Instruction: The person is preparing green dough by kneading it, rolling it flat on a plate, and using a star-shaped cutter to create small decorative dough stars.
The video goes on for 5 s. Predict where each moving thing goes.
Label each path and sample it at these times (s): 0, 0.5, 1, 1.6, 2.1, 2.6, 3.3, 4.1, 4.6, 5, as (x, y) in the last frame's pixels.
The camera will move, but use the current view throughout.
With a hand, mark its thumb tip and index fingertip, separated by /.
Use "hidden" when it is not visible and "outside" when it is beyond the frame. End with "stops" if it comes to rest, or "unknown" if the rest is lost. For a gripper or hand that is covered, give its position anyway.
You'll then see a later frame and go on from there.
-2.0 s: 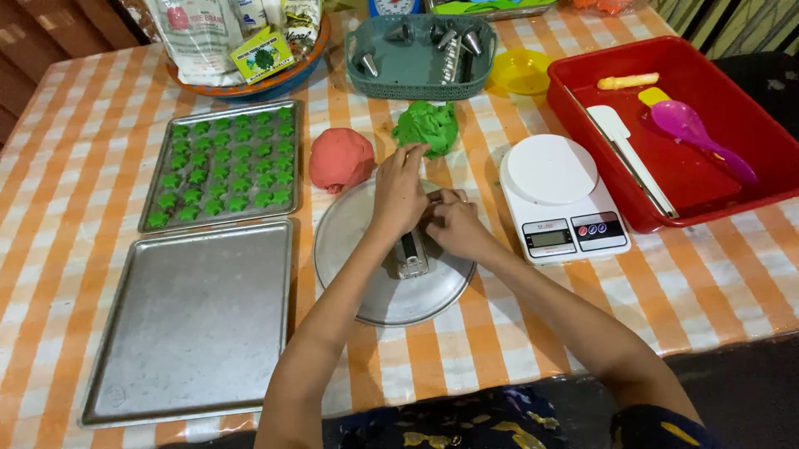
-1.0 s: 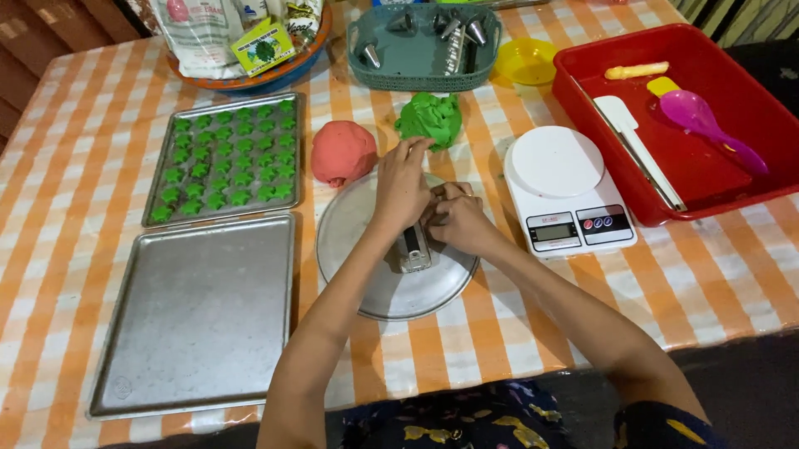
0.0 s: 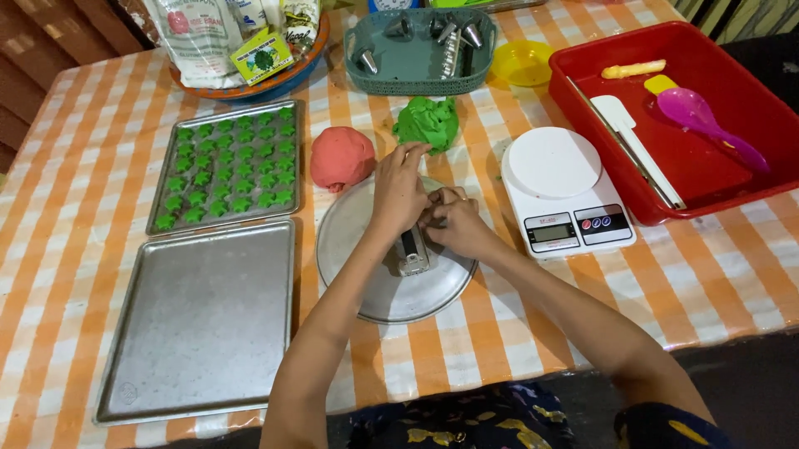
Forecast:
left hand: (414, 181)/(430, 147) (414, 180)/(431, 151) (413, 179)/(432, 152) (415, 186)/(431, 152) (411, 186)/(432, 150) (415, 181)/(433, 151) (414, 182)/(429, 145) (416, 179)/(430, 146) (418, 180)/(431, 147) (419, 160)/(432, 143)
right hand: (424, 231)/(425, 226) (430, 226)/(434, 224) (431, 235)/(433, 233) (457, 186)/(449, 183) (457, 108)/(452, 99) (487, 151)/(488, 148) (438, 229)/(431, 225) (429, 229)/(426, 225) (426, 230)/(427, 227) (439, 210)/(444, 215)

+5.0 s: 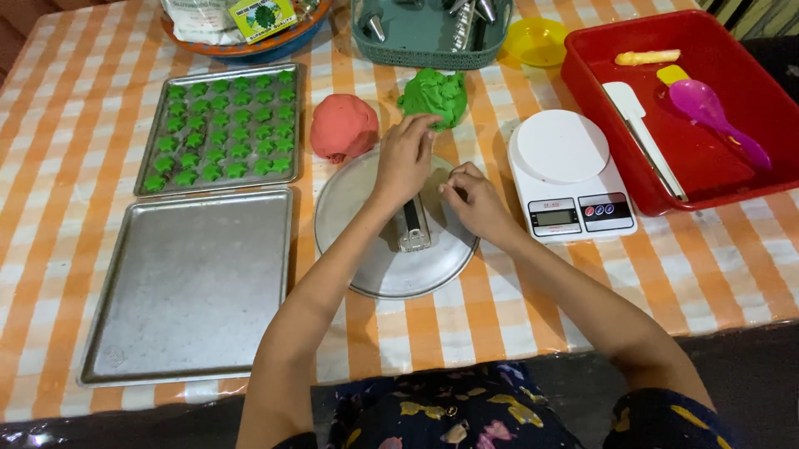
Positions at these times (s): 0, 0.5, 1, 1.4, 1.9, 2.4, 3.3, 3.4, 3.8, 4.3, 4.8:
metal cookie cutter with black handle: (411, 216) (407, 204) (445, 96) (455, 170) (451, 182) (451, 184) (451, 184) (460, 173) (503, 140) (458, 168) (420, 183)
left hand: (427, 134)/(442, 117) (420, 252)/(381, 184) (414, 271)/(386, 191) (404, 208)/(390, 176) (423, 200)/(435, 182) (431, 212)/(433, 195) (429, 210)/(434, 192) (431, 212)/(440, 188) (442, 97)/(445, 96) (453, 176)/(459, 164) (427, 191)/(423, 171)
right hand: (443, 188)/(448, 194) (396, 189)/(396, 156) (448, 69)/(443, 7) (462, 145)/(451, 118) (457, 156)/(441, 123) (456, 157)/(438, 124) (457, 157)/(441, 124) (470, 149)/(458, 111) (523, 112)/(519, 75) (469, 150)/(467, 103) (438, 199)/(429, 148)

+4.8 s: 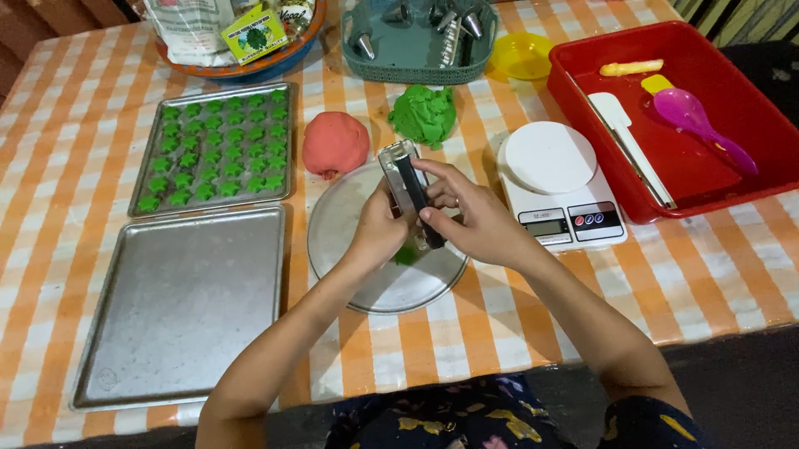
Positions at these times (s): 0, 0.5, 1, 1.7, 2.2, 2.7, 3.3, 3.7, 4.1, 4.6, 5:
metal cookie cutter with black handle: (411, 196) (405, 206) (402, 208) (407, 208) (412, 205) (422, 202) (416, 208) (412, 210) (410, 221) (406, 212) (422, 190)
left hand: (418, 203)/(413, 184) (414, 217)/(404, 199) (413, 218)/(408, 190) (404, 226)/(406, 189) (384, 206)/(404, 203) (362, 228)/(366, 215) (377, 199)/(383, 188) (371, 211)/(383, 196) (365, 230)/(377, 215) (362, 224)/(368, 222) (368, 223)/(378, 204)
right hand: (428, 212)/(418, 162) (416, 236)/(407, 173) (412, 239)/(403, 180) (416, 227)/(411, 171) (432, 207)/(420, 160) (441, 205)/(420, 162) (430, 212)/(414, 177) (428, 220)/(410, 184) (424, 225)/(403, 193) (433, 212)/(414, 180) (435, 193)/(418, 166)

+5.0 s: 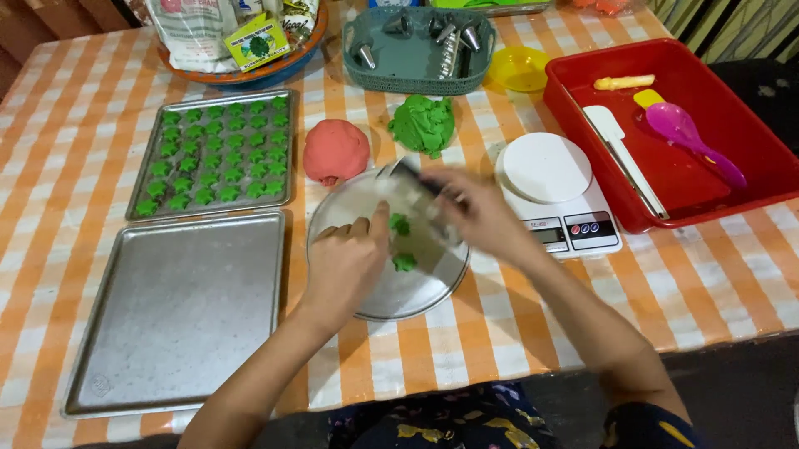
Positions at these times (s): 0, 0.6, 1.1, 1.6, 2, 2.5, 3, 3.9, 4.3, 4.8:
metal cookie cutter with black handle: (422, 200) (482, 135) stops
green dough star: hidden (361, 244) (370, 252) (277, 221) (265, 226) (263, 230) (270, 218) (395, 221) stops
left hand: (369, 232)/(379, 213) (335, 244)/(344, 237) (365, 247)/(369, 224) (271, 223)/(278, 199) (257, 227)/(257, 217) (266, 251)/(260, 224) (264, 219)/(264, 207) (394, 226)/(394, 211) (401, 227)/(399, 214) (390, 221)/(387, 210)
right hand: (435, 203)/(418, 176) (501, 140)/(503, 106) (450, 217)/(435, 209) (435, 227)/(425, 224) (438, 227)/(426, 225) (438, 226)/(426, 224) (437, 226)/(422, 220) (405, 225)/(400, 217) (405, 230)/(399, 223) (409, 224)/(404, 218)

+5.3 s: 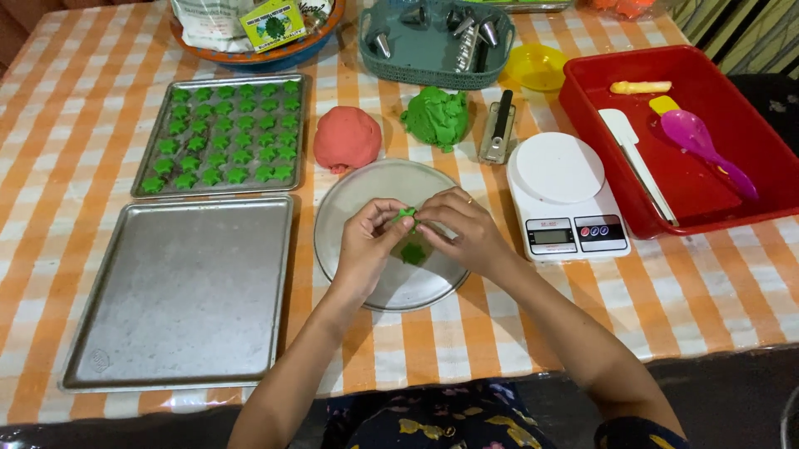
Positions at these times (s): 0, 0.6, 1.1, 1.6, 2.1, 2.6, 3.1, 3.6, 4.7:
green dough star: (407, 215) (408, 215) (405, 222) (408, 217) (406, 215) (409, 214) (412, 212) (408, 210) (407, 242)
left hand: (413, 219)/(408, 206) (405, 212)/(401, 198) (419, 223)/(412, 207) (411, 217)/(411, 204) (408, 214)/(404, 201) (412, 218)/(407, 201) (408, 214)/(409, 201) (401, 210)/(404, 199) (383, 207)/(387, 200)
right hand: (417, 222)/(414, 220) (418, 221)/(415, 210) (419, 225)/(415, 220) (417, 222)/(414, 215) (422, 221)/(420, 211) (414, 225)/(414, 215) (423, 214)/(420, 211) (426, 217)/(425, 199) (440, 194)/(429, 190)

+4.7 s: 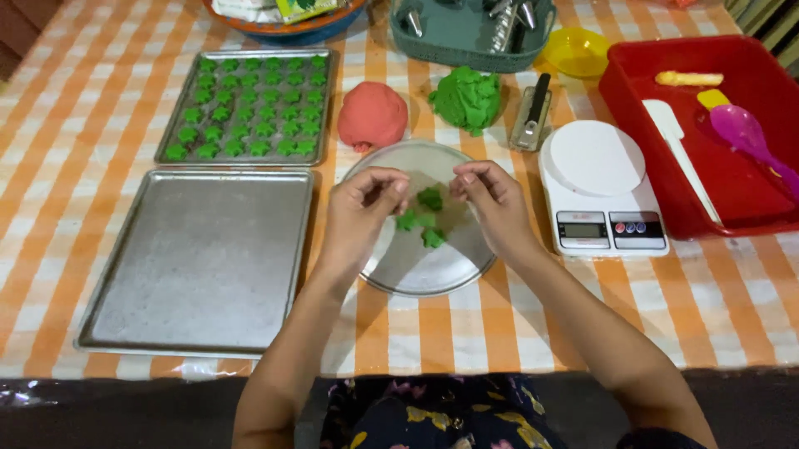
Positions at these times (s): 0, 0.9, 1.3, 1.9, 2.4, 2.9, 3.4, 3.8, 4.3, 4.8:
green dough star: (427, 222) (405, 236) (390, 223) (292, 188) stops
green dough star: (407, 221) (407, 221) (407, 221) (407, 221) (407, 221) (414, 224) (408, 231) (286, 176) (266, 185) (266, 186)
left hand: (405, 183)/(409, 176) (393, 247)/(403, 230) (385, 229)/(392, 215) (287, 183)/(289, 176) (372, 189)/(381, 186) (404, 221)/(413, 209) (402, 243)/(411, 222) (280, 181)/(282, 168) (257, 185)/(257, 175) (288, 191)/(290, 177)
right hand: (465, 175)/(453, 171) (461, 180)/(453, 179) (460, 180)/(452, 180) (456, 184)/(448, 184) (464, 193)/(445, 184) (464, 196)/(442, 192) (463, 197)/(442, 195) (459, 197)/(440, 198) (455, 200)/(437, 202) (453, 204)/(436, 206)

